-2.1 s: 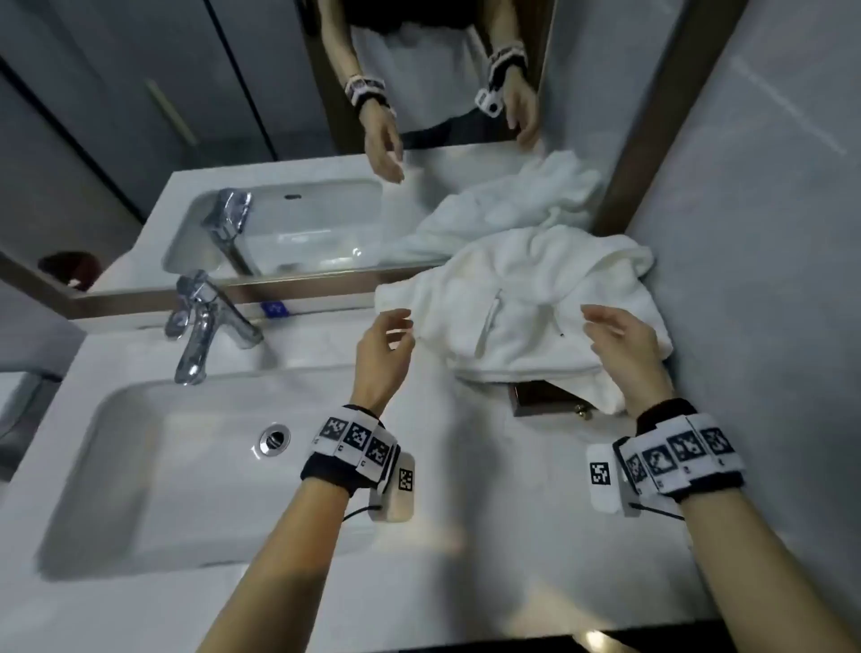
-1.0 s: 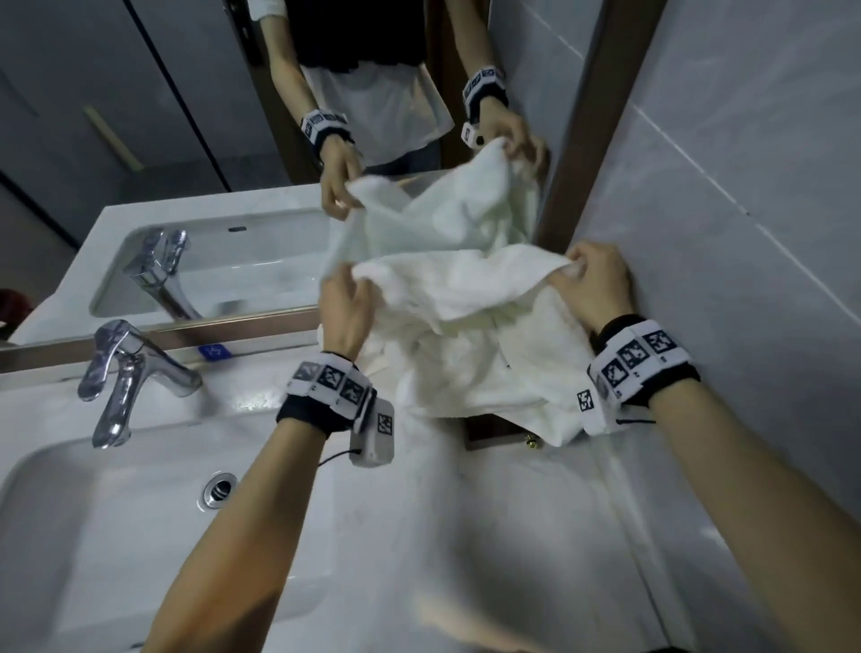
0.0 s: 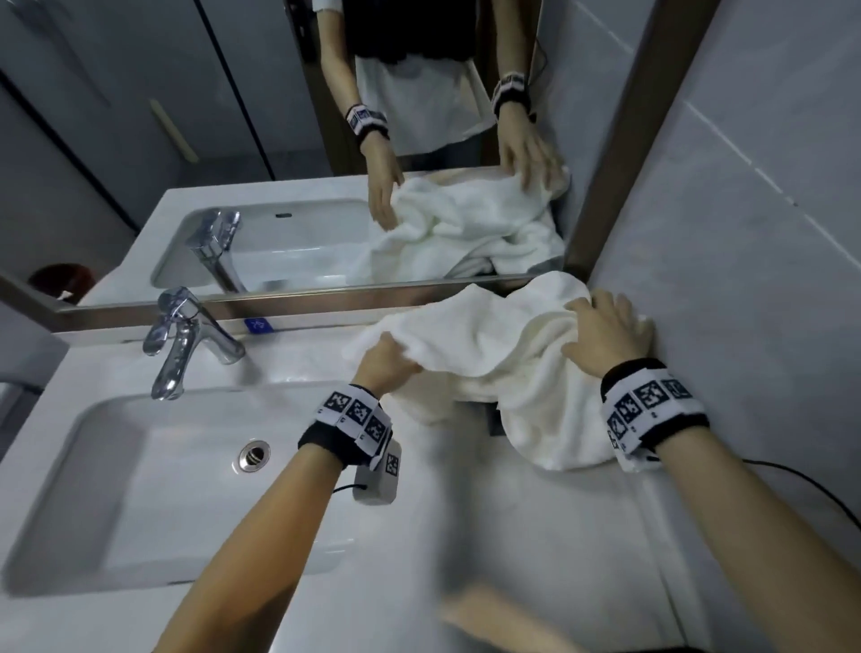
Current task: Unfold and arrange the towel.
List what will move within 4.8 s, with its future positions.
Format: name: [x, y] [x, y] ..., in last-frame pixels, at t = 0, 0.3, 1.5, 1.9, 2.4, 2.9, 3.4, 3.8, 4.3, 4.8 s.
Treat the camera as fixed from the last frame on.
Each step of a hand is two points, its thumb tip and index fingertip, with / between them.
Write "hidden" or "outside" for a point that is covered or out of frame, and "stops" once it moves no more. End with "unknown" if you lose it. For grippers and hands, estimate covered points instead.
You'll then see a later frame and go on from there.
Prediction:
white towel with red logo: [518, 357] [501, 361] [491, 355] [499, 347] [518, 310] [483, 298] [517, 344] [502, 343] [471, 368] [477, 363]
left hand: [425, 362]/[405, 341] [389, 353]/[391, 359] [433, 296]/[408, 266] [429, 327]/[426, 307] [379, 343]/[376, 346] [264, 228]/[257, 222] [366, 376]/[360, 376] [349, 307]/[353, 314] [391, 288]/[410, 289] [392, 281]/[411, 301]
right hand: [565, 344]/[570, 306] [460, 374]/[447, 309] [440, 300]/[444, 261] [466, 252]/[468, 259] [553, 149]/[556, 151] [578, 164]/[580, 169] [595, 219]/[597, 224] [561, 242]/[565, 249] [409, 308]/[408, 294] [401, 316]/[392, 294]

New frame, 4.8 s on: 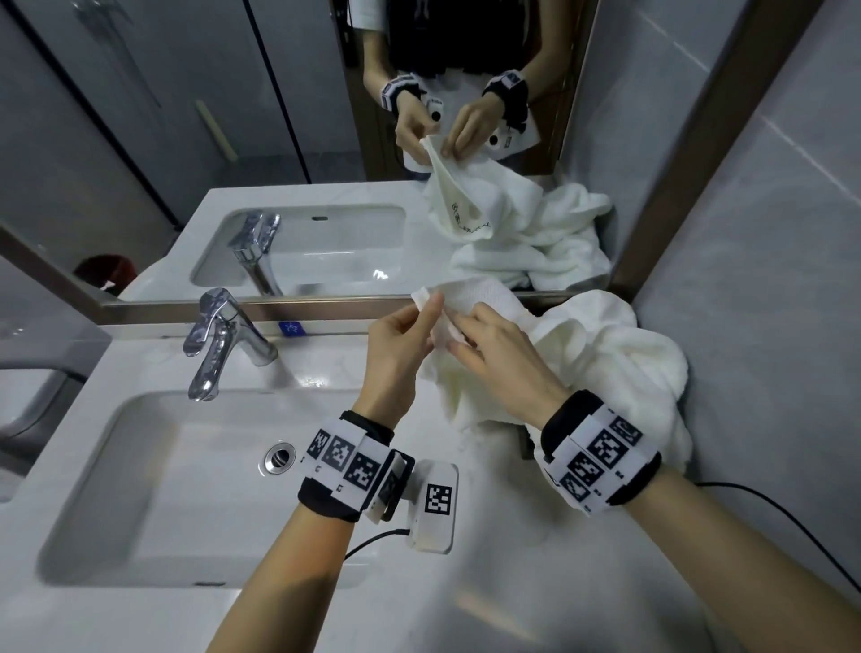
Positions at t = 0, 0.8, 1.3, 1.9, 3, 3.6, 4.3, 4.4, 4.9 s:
white towel with red logo: [525, 390] [451, 348] [468, 354] [452, 407] [494, 437] [503, 438] [500, 444] [502, 442] [508, 447]
left hand: [439, 299]/[455, 319] [215, 189]/[225, 165] [321, 220]/[334, 196] [399, 240]/[420, 230] [464, 364]/[469, 384] [429, 274]/[436, 302] [452, 347]/[449, 355] [456, 365]/[449, 382] [457, 336]/[470, 341]
right hand: [446, 335]/[436, 311] [556, 383]/[561, 365] [527, 357]/[537, 343] [512, 301]/[499, 307] [568, 381]/[568, 388] [606, 315]/[607, 338] [574, 362]/[581, 342] [568, 381]/[569, 370] [595, 346]/[586, 359]

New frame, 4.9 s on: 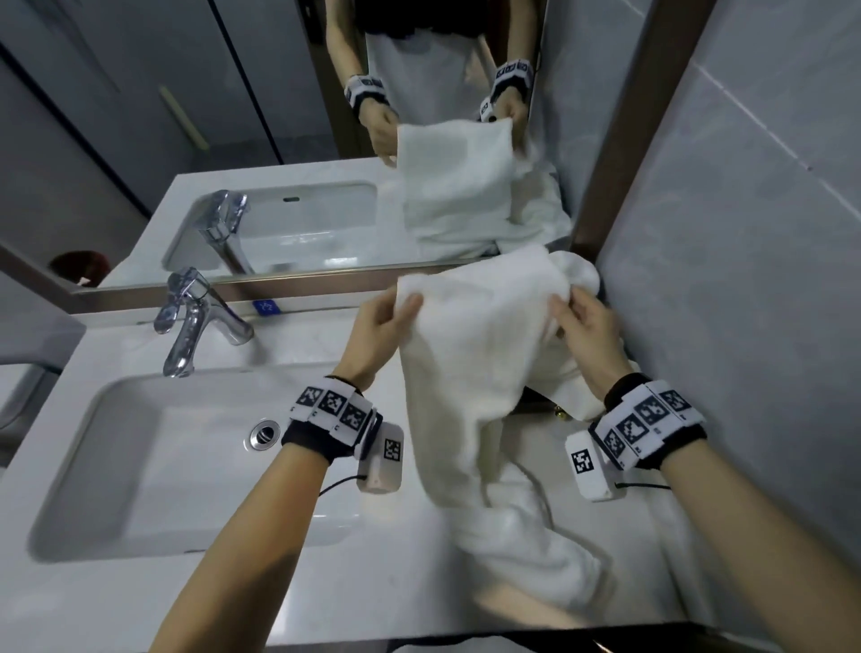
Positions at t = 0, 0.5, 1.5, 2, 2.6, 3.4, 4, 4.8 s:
white towel with red logo: [471, 397] [483, 313] [466, 378] [470, 376] [477, 380] [482, 341] [491, 305] [484, 336]
left hand: [417, 295]/[430, 299] [379, 189]/[403, 178] [425, 314]/[418, 324] [438, 313]/[449, 314] [456, 325]/[475, 321] [386, 250]/[401, 250] [409, 247]/[420, 230] [425, 316]/[433, 329]
right hand: [549, 298]/[542, 310] [579, 192]/[576, 169] [538, 301]/[528, 308] [505, 294]/[511, 294] [506, 315]/[500, 323] [554, 238]/[539, 243] [545, 251]/[547, 216] [533, 324]/[535, 322]

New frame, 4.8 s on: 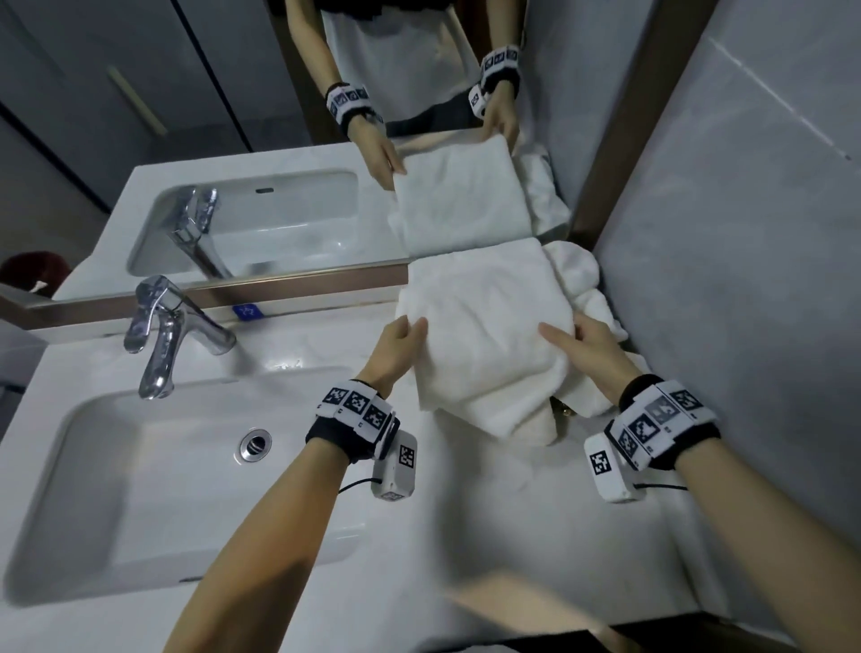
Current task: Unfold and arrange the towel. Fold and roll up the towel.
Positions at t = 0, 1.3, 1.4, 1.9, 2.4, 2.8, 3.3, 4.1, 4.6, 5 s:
white towel with red logo: [487, 337] [446, 432] [443, 442] [447, 459] [447, 431] [446, 449] [447, 460] [452, 462] [451, 472] [453, 481]
left hand: [424, 319]/[432, 332] [387, 449]/[375, 458] [389, 465]/[376, 487] [391, 483]/[381, 458] [391, 468]/[391, 436] [391, 504]/[370, 476] [430, 610]/[389, 508] [413, 590]/[392, 589] [418, 607]/[384, 596] [427, 649]/[437, 635]
right hand: [538, 322]/[540, 320] [497, 473]/[502, 433] [497, 475]/[508, 440] [503, 490]/[502, 467] [515, 467]/[502, 447] [517, 513]/[524, 471] [530, 538]/[538, 519] [538, 583]/[536, 548] [540, 608]/[544, 561] [545, 605]/[550, 560]

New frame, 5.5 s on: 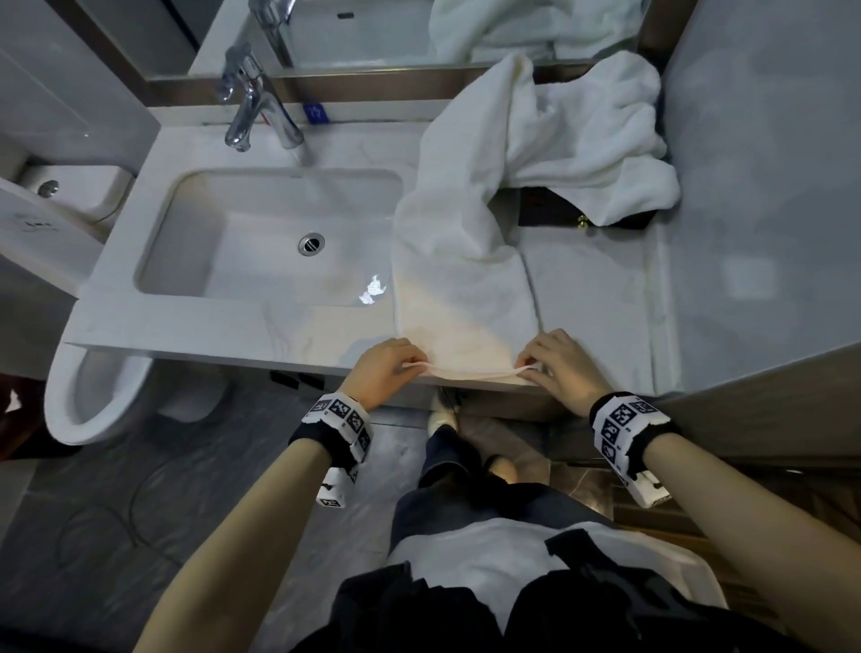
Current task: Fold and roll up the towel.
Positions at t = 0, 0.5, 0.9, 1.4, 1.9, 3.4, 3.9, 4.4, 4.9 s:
left hand: [423, 368]/[424, 361] [420, 349]/[409, 343] [423, 345]/[423, 345] [420, 346]/[414, 336] [417, 331]/[415, 329] [412, 344]/[418, 319] [419, 313]/[415, 316] [412, 305]/[400, 303] [411, 305]/[399, 313]
right hand: [521, 375]/[518, 365] [527, 346]/[527, 342] [523, 345]/[520, 341] [517, 336]/[518, 328] [519, 323]/[524, 326] [513, 344]/[509, 323] [514, 300]/[526, 298] [510, 303]/[506, 302] [509, 319]/[515, 304]

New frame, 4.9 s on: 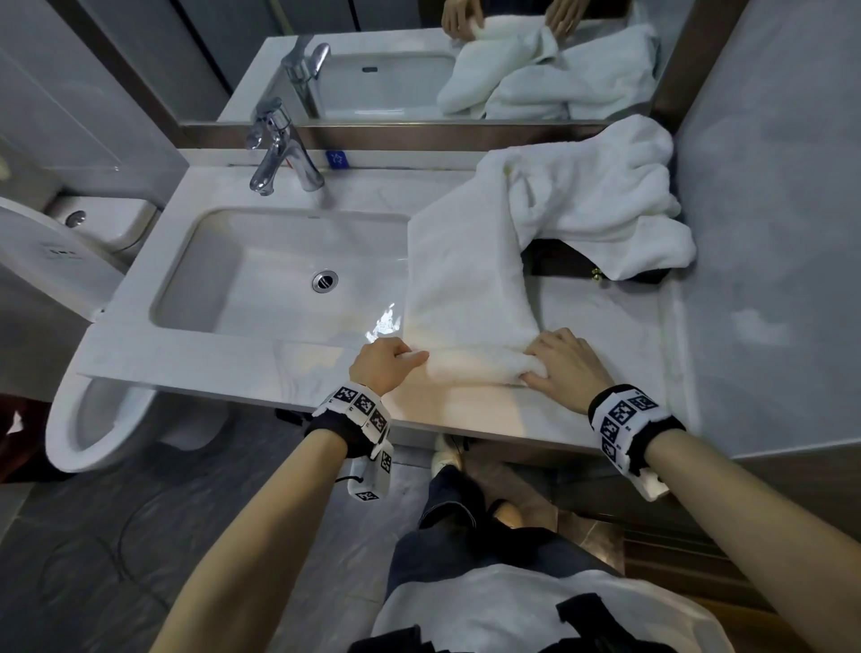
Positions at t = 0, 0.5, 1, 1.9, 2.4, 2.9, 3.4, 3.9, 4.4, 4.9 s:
white towel with red logo: [468, 289] [466, 296] [468, 297] [464, 298] [460, 294] [462, 296] [467, 295] [473, 292] [462, 286] [465, 309]
left hand: [423, 351]/[410, 359] [428, 350]/[414, 347] [429, 345]/[427, 341] [432, 359]/[419, 344] [427, 337]/[396, 337] [444, 351]/[435, 328] [420, 293]/[404, 297] [427, 251]/[423, 267] [424, 235]/[425, 236] [411, 266]/[397, 281]
right hand: [522, 371]/[528, 355] [518, 352]/[520, 336] [516, 350]/[512, 328] [522, 356]/[518, 345] [500, 340]/[500, 321] [502, 348]/[503, 333] [506, 325]/[522, 317] [509, 322]/[519, 314] [503, 322]/[510, 313] [513, 342]/[515, 337]

